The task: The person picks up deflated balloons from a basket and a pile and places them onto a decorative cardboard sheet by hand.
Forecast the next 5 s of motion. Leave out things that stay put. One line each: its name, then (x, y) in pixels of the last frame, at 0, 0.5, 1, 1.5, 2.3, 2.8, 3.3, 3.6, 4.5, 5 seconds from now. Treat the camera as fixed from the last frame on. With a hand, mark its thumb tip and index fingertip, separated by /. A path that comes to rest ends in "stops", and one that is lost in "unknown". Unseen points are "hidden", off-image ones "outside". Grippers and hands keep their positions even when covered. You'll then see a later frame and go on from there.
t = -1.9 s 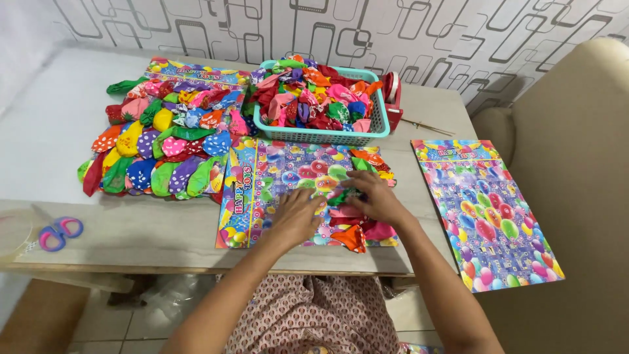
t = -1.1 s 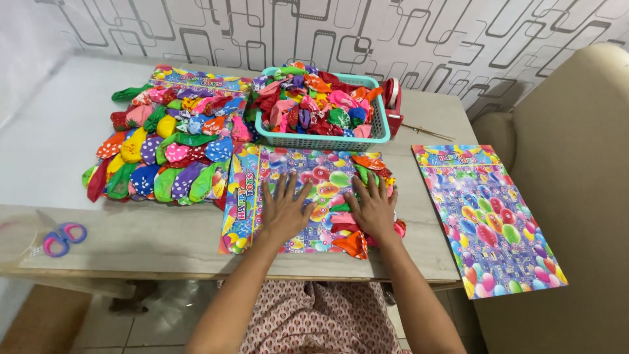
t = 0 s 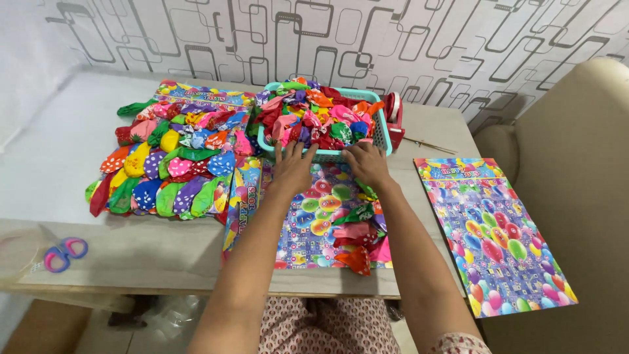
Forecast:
decorative cardboard sheet: (307, 214) (307, 214) (307, 214) (307, 214) (307, 214) (307, 214) (307, 214) (307, 214) (307, 214) (316, 223)
blue balloon: (359, 128) (358, 129) (358, 128) (359, 123) (355, 199) (347, 208) hidden hidden hidden hidden
left hand: (310, 175)/(316, 147) (312, 179)/(316, 145) (341, 146)/(335, 131) (338, 136)/(331, 122) (337, 201)/(337, 191) (330, 209)/(328, 191) (336, 271)/(333, 221) (326, 244)/(323, 211) (334, 203)/(327, 167) (324, 174)/(323, 163)
right hand: (342, 152)/(344, 148) (363, 122)/(359, 127) (372, 115)/(372, 120) (366, 116)/(363, 115) (369, 197)/(371, 193) (343, 209)/(341, 204) (336, 216)/(335, 211) (337, 213)/(338, 209) (340, 216)/(339, 210) (343, 220)/(341, 216)

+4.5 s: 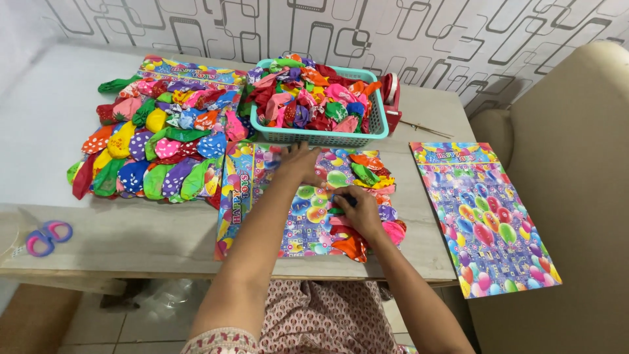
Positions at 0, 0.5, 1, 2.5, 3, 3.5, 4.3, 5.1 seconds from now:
left hand: (327, 186)/(320, 149) (317, 157)/(317, 145) (326, 147)/(331, 137) (331, 145)/(337, 138) (328, 155)/(330, 139) (308, 150)/(312, 127) (302, 148)/(311, 125) (302, 144)/(311, 121)
right hand: (333, 199)/(332, 194) (337, 204)/(335, 200) (334, 202)/(333, 200) (336, 204)/(334, 204) (355, 163)/(346, 153) (356, 135)/(352, 128) stops

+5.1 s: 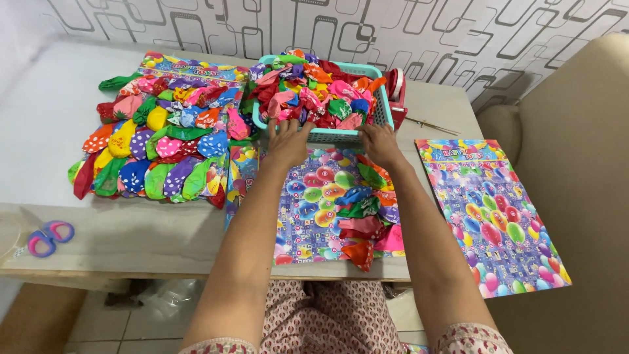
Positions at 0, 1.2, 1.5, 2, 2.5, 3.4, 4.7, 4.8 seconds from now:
pink balloon: (342, 89) (356, 71) (359, 100) (354, 145) (361, 185) (352, 191) hidden hidden
left hand: (304, 145)/(313, 122) (313, 109)/(320, 98) (331, 98)/(325, 91) (333, 146)/(334, 134) (343, 185)/(341, 173) (325, 183)/(320, 145) (333, 148)/(331, 147) (332, 148)/(332, 147)
right hand: (360, 132)/(356, 129) (359, 77)/(358, 72) (367, 96)/(368, 94) (380, 150)/(379, 140) (361, 189)/(363, 176) (346, 193)/(344, 185) (337, 199)/(340, 197) (335, 199)/(340, 196)

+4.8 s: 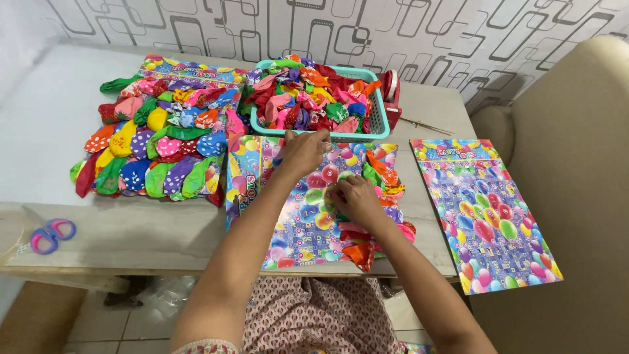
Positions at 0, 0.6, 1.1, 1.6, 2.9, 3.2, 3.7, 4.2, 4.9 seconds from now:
pink balloon: hidden hidden hidden hidden hidden (342, 192) (347, 181) stops
left hand: (328, 147)/(329, 146) (329, 147)/(328, 145) (331, 145)/(331, 143) (333, 145)/(333, 144) (332, 143)/(332, 142) (333, 143)/(333, 140) (325, 147)/(327, 138) (317, 183)/(314, 166) (316, 182)/(313, 164)
right hand: (332, 197)/(337, 194) (331, 199)/(332, 195) (333, 195)/(335, 193) (332, 197)/(333, 194) (339, 191)/(336, 192) (345, 193)/(340, 186) (360, 166)/(355, 155) (345, 181)/(347, 167) (339, 199)/(339, 184)

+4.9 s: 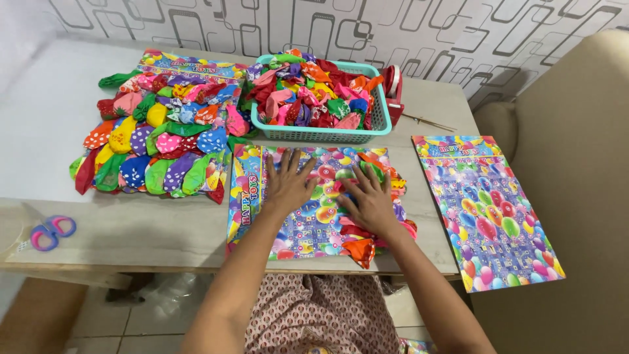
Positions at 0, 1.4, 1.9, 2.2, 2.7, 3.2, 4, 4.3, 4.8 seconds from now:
dark green balloon: hidden (358, 115) (363, 115) (370, 117) (363, 106) (358, 148) (347, 174) (356, 172) hidden
left hand: (316, 179)/(314, 161) (314, 145)/(308, 126) (314, 147)/(309, 125) (313, 147)/(309, 126) (320, 135)/(317, 114) (341, 163)/(339, 155) (329, 164)/(330, 150) (329, 176)/(329, 146) (329, 154)/(332, 146)
right hand: (339, 196)/(340, 181) (363, 115)/(366, 106) (367, 107)/(367, 107) (382, 106)/(383, 108) (386, 89)/(388, 91) (377, 135)/(381, 138) (348, 177)/(345, 171) (351, 173)/(350, 168) (341, 188)/(340, 184)

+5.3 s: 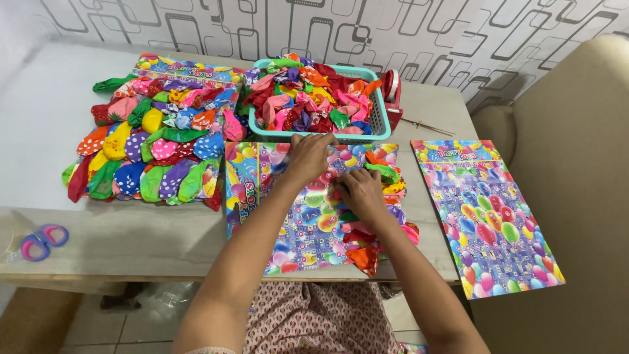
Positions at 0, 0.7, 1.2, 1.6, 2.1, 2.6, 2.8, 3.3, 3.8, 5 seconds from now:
dark green balloon: hidden hidden (342, 190) (342, 187) (343, 188) (342, 184) (342, 183) (344, 189) (352, 181) (350, 180)
left hand: (332, 152)/(335, 147) (337, 153)/(341, 150) (336, 154)/(341, 150) (335, 153)/(341, 150) (337, 154)/(343, 150) (338, 154)/(344, 151) (341, 154)/(345, 151) (337, 155)/(341, 151) (335, 150)/(343, 145) (296, 155)/(302, 128)
right hand: (336, 187)/(339, 183) (338, 191)/(340, 188) (337, 191)/(338, 188) (332, 190)/(337, 183) (334, 187)/(339, 185) (339, 188)/(341, 183) (336, 186)/(340, 180) (337, 191)/(338, 186) (367, 175)/(359, 170) (369, 154)/(364, 128)

